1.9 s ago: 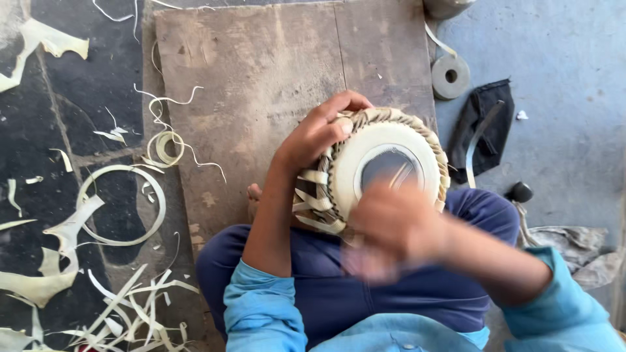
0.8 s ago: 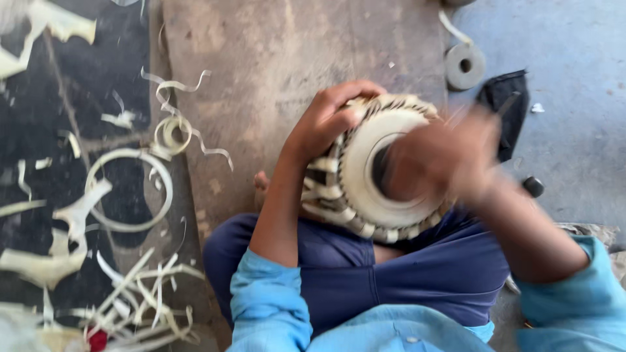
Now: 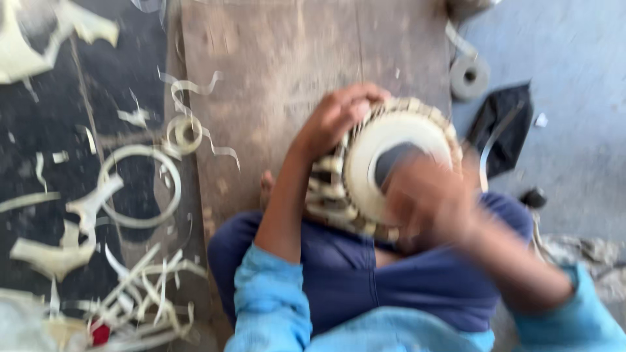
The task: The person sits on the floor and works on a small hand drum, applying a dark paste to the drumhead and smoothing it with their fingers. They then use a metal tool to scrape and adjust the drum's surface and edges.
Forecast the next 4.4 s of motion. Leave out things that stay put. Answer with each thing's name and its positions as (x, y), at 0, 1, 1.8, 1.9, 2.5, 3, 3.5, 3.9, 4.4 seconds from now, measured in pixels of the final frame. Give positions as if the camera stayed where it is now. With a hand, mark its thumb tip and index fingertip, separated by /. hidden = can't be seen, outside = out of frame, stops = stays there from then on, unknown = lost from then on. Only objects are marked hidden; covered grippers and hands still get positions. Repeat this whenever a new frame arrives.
smooth black polishing stone: hidden hidden hidden (428, 115) (426, 122) (419, 126) (412, 129) (419, 126) (426, 123)
left hand: (362, 112)/(381, 101) (368, 108)/(385, 101) (360, 103)/(379, 100) (358, 102)/(378, 101) (359, 106)/(379, 107) (352, 104)/(375, 102) (350, 107)/(374, 101) (351, 102)/(378, 97) (350, 108)/(373, 105)
right hand: (390, 188)/(392, 180) (366, 203)/(365, 188) (363, 220)/(369, 195) (359, 226)/(369, 201) (378, 150)/(401, 98) (372, 211)/(377, 180) (389, 163)/(396, 144) (367, 220)/(372, 201) (402, 190)/(394, 170)

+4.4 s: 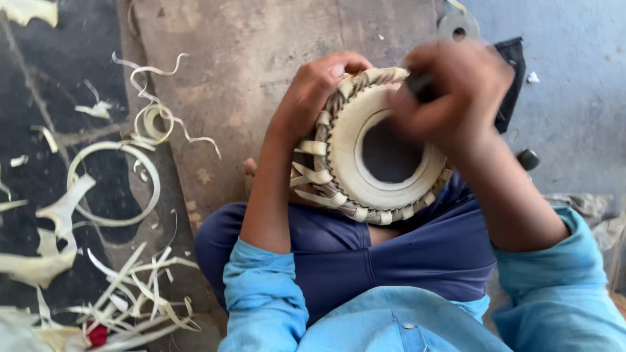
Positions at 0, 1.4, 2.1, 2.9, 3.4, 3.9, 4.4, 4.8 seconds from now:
small tabla hand drum: (378, 147) (381, 149) (385, 143) (379, 134) (377, 139) (378, 141) (380, 128) (380, 140)
smooth black polishing stone: (423, 86) hidden hidden (444, 80) (444, 90) (445, 101) (447, 108) (449, 114)
left hand: (338, 74)/(363, 70) (354, 70)/(374, 69) (353, 77)/(372, 68) (334, 61)/(364, 55) (342, 67)/(366, 64) (345, 69)/(365, 67) (344, 61)/(366, 59) (344, 64)/(368, 63)
right hand: (399, 161)/(389, 141) (375, 174)/(386, 148) (369, 215)/(379, 163) (403, 133)/(420, 92) (372, 230)/(383, 186) (398, 134)/(412, 105) (394, 148)/(391, 138) (396, 165)/(387, 141)

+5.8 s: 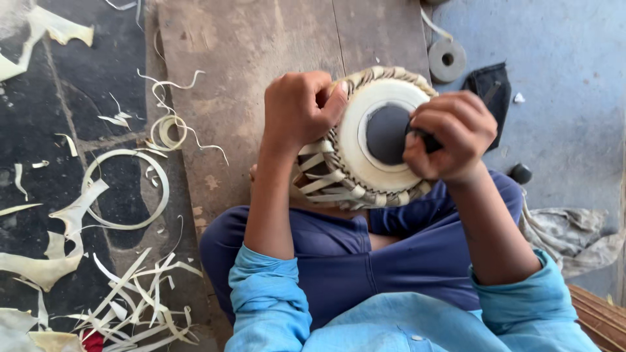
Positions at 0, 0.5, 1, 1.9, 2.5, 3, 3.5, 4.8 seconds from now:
smooth black polishing stone: (426, 137) hidden hidden hidden (425, 84) (427, 75) (430, 66) (422, 106)
left hand: (339, 88)/(323, 103) (346, 91)/(365, 66) (340, 87)/(365, 64) (346, 97)/(369, 60) (344, 99)/(365, 64) (346, 94)/(366, 63) (342, 95)/(363, 64) (343, 99)/(361, 70)
right hand: (412, 128)/(416, 118) (366, 163)/(364, 129) (401, 136)/(383, 106) (374, 170)/(365, 160) (396, 121)/(394, 101) (388, 169)/(376, 143) (379, 182)/(373, 168) (410, 117)/(412, 95)

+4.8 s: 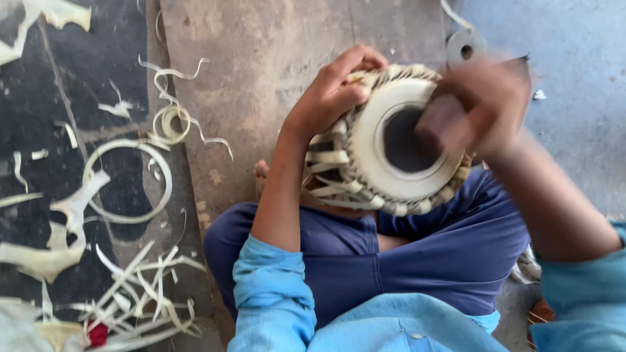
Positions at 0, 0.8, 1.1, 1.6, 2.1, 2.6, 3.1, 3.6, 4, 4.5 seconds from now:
small tabla hand drum: (393, 140) (390, 131) (391, 133) (394, 129) (391, 119) (390, 124) (387, 123) (395, 132) (400, 132) (395, 129)
smooth black polishing stone: (448, 102) (449, 100) (449, 99) hidden hidden hidden hidden (443, 61) (437, 90) (417, 121)
left hand: (363, 90)/(382, 60) (362, 93)/(385, 61) (361, 93)/(386, 57) (358, 91)/(390, 57) (359, 80)/(391, 49) (357, 80)/(384, 48) (350, 82)/(382, 48) (357, 88)/(384, 51) (363, 92)/(389, 54) (357, 87)/(386, 50)
right hand: (437, 113)/(437, 90) (416, 114)/(414, 91) (410, 135)/(432, 112) (403, 155)/(406, 122) (388, 143)/(394, 96) (398, 191)/(390, 171) (393, 162)/(394, 134) (403, 93)/(404, 52) (398, 126)/(407, 85) (384, 188)/(388, 148)

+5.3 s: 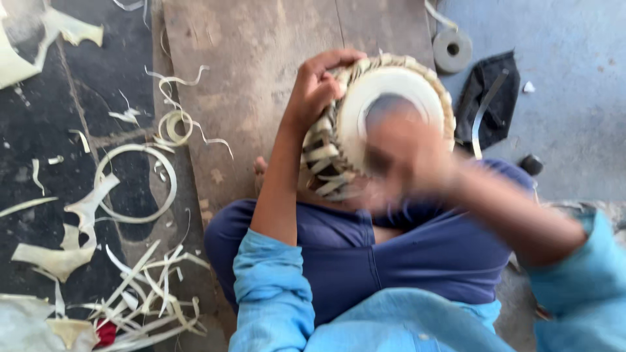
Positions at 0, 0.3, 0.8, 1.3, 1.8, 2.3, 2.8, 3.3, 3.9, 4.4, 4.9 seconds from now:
small tabla hand drum: (381, 127) (382, 122) (398, 122) (387, 129) (387, 129) (387, 129) (388, 128) (390, 141) (388, 134) (386, 144) (390, 139)
smooth black polishing stone: (378, 158) (396, 143) (419, 123) (436, 109) (434, 111) (443, 113) (482, 156) (395, 161) (392, 167) (389, 172) (389, 177)
left hand: (335, 87)/(359, 57) (335, 88)/(357, 56) (384, 187)/(352, 156) (425, 225)/(404, 169) (454, 183)/(402, 115) (438, 204)/(408, 135) (429, 194)/(396, 118) (428, 195)/(371, 143) (406, 195)/(352, 166) (409, 198)/(359, 172) (412, 201)/(357, 169)

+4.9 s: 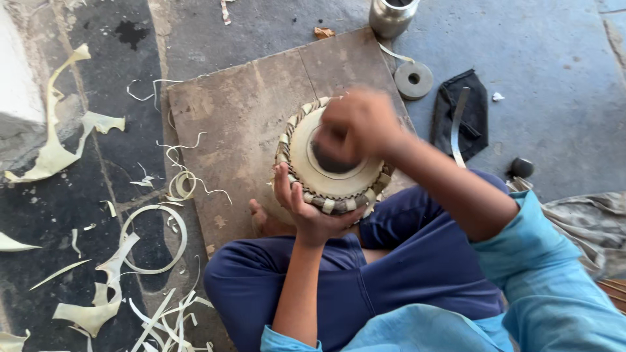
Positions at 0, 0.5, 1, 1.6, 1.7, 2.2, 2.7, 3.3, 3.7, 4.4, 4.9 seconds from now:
small tabla hand drum: (335, 156) (329, 153) (332, 151) (331, 155) (332, 152) (335, 152) (331, 149) (333, 148) (336, 141) stops
smooth black polishing stone: (328, 184) (328, 188) (328, 191) (334, 143) (335, 135) (341, 96) (376, 112) (403, 123) (387, 132) stops
left hand: (364, 203)/(297, 181) (360, 199)/(305, 177) (357, 193)/(304, 175) (361, 200)/(303, 176) (356, 196)/(303, 176) (363, 211)/(308, 182) (354, 200)/(307, 180) (353, 198)/(324, 179) (365, 185)/(353, 174) (355, 188)/(365, 184) (342, 169)/(343, 168)
right hand: (318, 143)/(330, 136) (325, 158)/(327, 148) (322, 164)/(326, 165) (336, 144)/(333, 140) (331, 179)/(324, 172) (334, 119)/(327, 113) (358, 162)/(346, 168) (396, 119)/(402, 121) (392, 115)/(385, 123) stops

